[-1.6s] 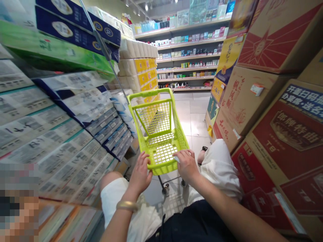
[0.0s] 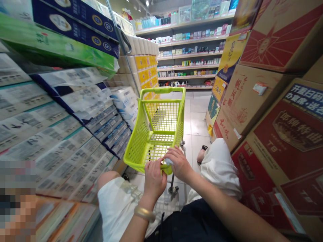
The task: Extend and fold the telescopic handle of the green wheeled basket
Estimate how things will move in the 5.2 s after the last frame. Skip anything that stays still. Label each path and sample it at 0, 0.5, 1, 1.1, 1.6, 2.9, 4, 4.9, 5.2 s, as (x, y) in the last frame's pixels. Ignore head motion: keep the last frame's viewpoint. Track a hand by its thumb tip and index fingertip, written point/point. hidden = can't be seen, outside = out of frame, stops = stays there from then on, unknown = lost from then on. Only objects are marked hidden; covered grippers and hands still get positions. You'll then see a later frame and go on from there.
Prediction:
small white wipe: (168, 162) (167, 159) (166, 160) (164, 168) (164, 170) (167, 156) (162, 169) (165, 158) (164, 158)
left hand: (161, 171)/(164, 161) (159, 175)/(161, 164) (158, 175)/(161, 167) (158, 175)/(161, 168) (158, 176)/(161, 171) (157, 177)/(160, 172) (157, 178)/(160, 174) stops
right hand: (172, 163)/(162, 160) (171, 161)/(162, 158) (170, 160)/(161, 159) (168, 165)/(159, 164) (166, 172)/(158, 167) (164, 154)/(162, 156) (161, 164)/(159, 166) (163, 155)/(161, 157) (162, 155)/(161, 158)

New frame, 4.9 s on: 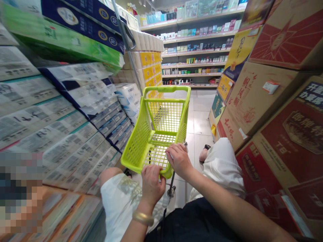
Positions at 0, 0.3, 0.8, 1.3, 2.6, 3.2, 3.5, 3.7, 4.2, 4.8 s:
green wheeled shopping basket: (159, 131) (159, 132) (158, 131) (158, 131) (163, 130) stops
small white wipe: (169, 155) (168, 155) (167, 157) (167, 155) (170, 149) (171, 147) (170, 148) (167, 152) (166, 154) (161, 159)
left hand: (160, 176)/(163, 171) (159, 177)/(163, 171) (160, 175)/(164, 170) (159, 176)/(163, 172) (153, 170)/(152, 173) (162, 163)/(162, 162) (162, 165)/(160, 166) (163, 166)/(161, 165) stops
right hand: (167, 152)/(165, 154) (166, 152)/(165, 155) (166, 154)/(165, 157) (165, 154)/(164, 156) (167, 146)/(166, 148) (169, 145)/(167, 147) (168, 146)/(166, 148) (166, 149)/(164, 151) (165, 149)/(163, 151) (160, 154)/(159, 156)

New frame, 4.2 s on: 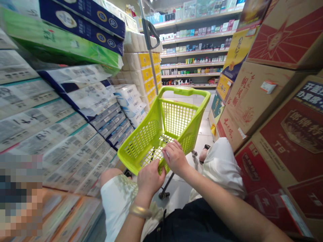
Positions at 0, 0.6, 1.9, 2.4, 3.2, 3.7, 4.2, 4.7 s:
small white wipe: (165, 155) (160, 160) (165, 153) (163, 156) (167, 150) stops
right hand: (164, 150)/(163, 152) (159, 155)/(158, 157) (163, 151)/(161, 153) (161, 152)/(160, 154) (166, 146)/(164, 149) stops

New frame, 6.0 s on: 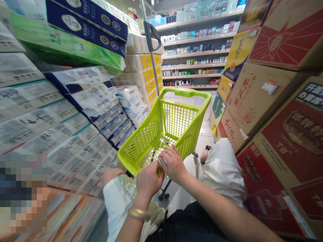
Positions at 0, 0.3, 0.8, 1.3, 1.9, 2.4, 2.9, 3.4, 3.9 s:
small white wipe: (162, 160) (167, 153) (167, 152) (167, 153) (165, 156) (167, 152) (169, 150) (172, 144) (176, 142)
right hand: (161, 157)/(159, 158) (164, 152)/(162, 154) (166, 150)/(164, 152) (165, 151)/(163, 153) (164, 153)/(161, 155) (166, 150)/(163, 152) (167, 148)/(166, 150) (170, 143)/(169, 145) (174, 140)/(173, 141)

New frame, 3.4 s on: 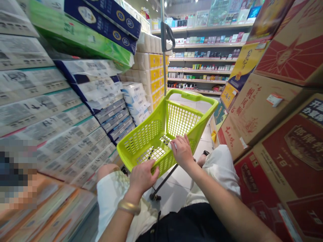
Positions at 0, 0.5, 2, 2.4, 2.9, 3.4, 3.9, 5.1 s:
small white wipe: (172, 145) (176, 144) (168, 148) (176, 143) (180, 140) (177, 142) (171, 147) (182, 140)
left hand: (156, 167)/(154, 168) (153, 166)/(152, 165) (162, 161)/(163, 154) stops
right hand: (170, 143)/(169, 146) (175, 141)/(173, 142) (169, 144)/(168, 146) (176, 139)/(175, 142) (180, 137)/(179, 139) (178, 139)/(176, 141) (171, 143)/(171, 145) (181, 137)/(180, 139)

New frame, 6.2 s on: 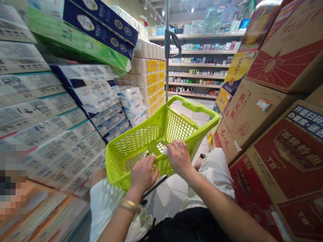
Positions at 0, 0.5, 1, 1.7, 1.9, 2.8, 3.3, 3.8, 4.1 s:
small white wipe: (166, 151) (165, 152) (163, 151) (166, 153) (170, 149) (175, 146) (176, 146) (174, 147) (165, 153)
right hand: (169, 148)/(167, 148) (166, 149)/(163, 147) (165, 152)/(163, 149) (169, 153)/(165, 151) (172, 151)/(167, 150) (176, 148)/(171, 147) (177, 147)/(172, 147) (176, 148)/(171, 147) (169, 152)/(164, 152)

